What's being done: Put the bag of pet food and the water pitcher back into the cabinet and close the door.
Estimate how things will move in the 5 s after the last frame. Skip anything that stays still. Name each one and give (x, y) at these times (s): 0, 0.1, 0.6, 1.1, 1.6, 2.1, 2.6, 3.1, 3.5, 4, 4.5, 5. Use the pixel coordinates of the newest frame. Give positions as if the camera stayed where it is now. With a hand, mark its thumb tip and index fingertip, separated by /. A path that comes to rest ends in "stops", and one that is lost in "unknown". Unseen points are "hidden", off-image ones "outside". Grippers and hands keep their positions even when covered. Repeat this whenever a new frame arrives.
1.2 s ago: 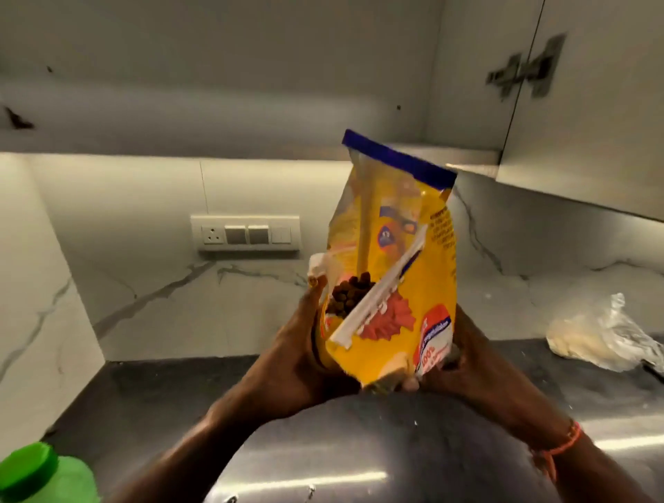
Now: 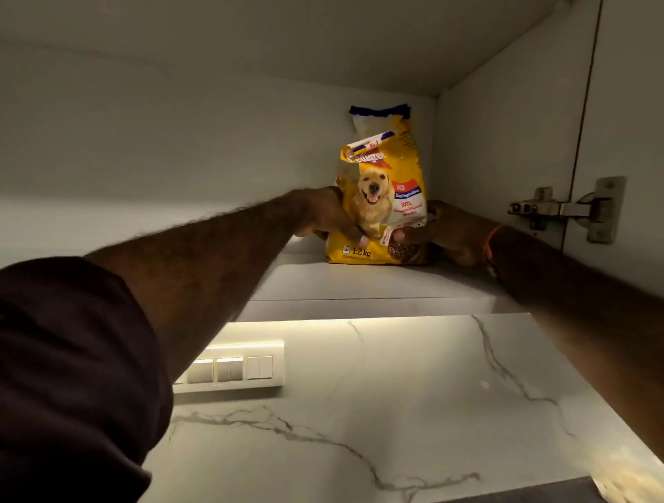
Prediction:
green water bottle: outside outside outside outside outside outside hidden outside (125, 158) stops
left hand: (368, 246)/(367, 215) (368, 245)/(370, 217) (354, 254)/(303, 180) (127, 417)/(106, 274) unknown
right hand: (386, 236)/(390, 214) (395, 236)/(396, 212) (383, 243)/(395, 211) (178, 356)/(270, 251) outside outside unknown

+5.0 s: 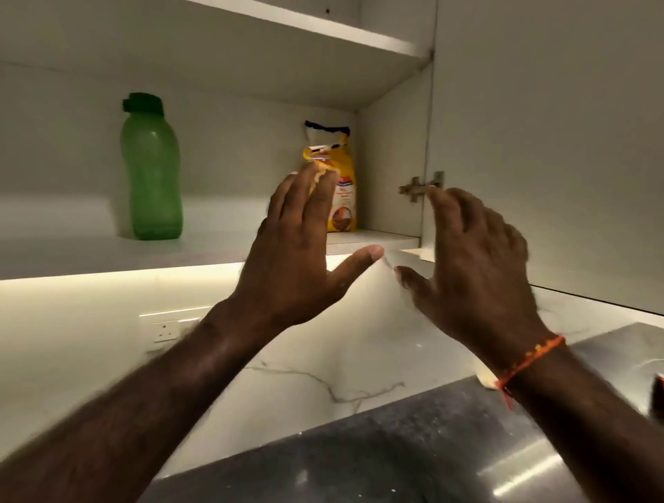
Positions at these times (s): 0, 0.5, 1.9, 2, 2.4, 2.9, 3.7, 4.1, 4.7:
cabinet door with task sheet: (555, 145) (555, 145) (381, 112) (366, 110) (344, 121) (319, 126) hidden hidden hidden
left hand: (378, 244)/(331, 170) outside (404, 195)/(381, 133) (310, 187)/(283, 116) (214, 200)/(173, 105) (196, 247)/(198, 187) unknown
right hand: (396, 273)/(432, 190) outside (395, 284)/(428, 138) (296, 287)/(327, 161) (194, 262)/(229, 193) (192, 259)/(211, 209) outside unknown

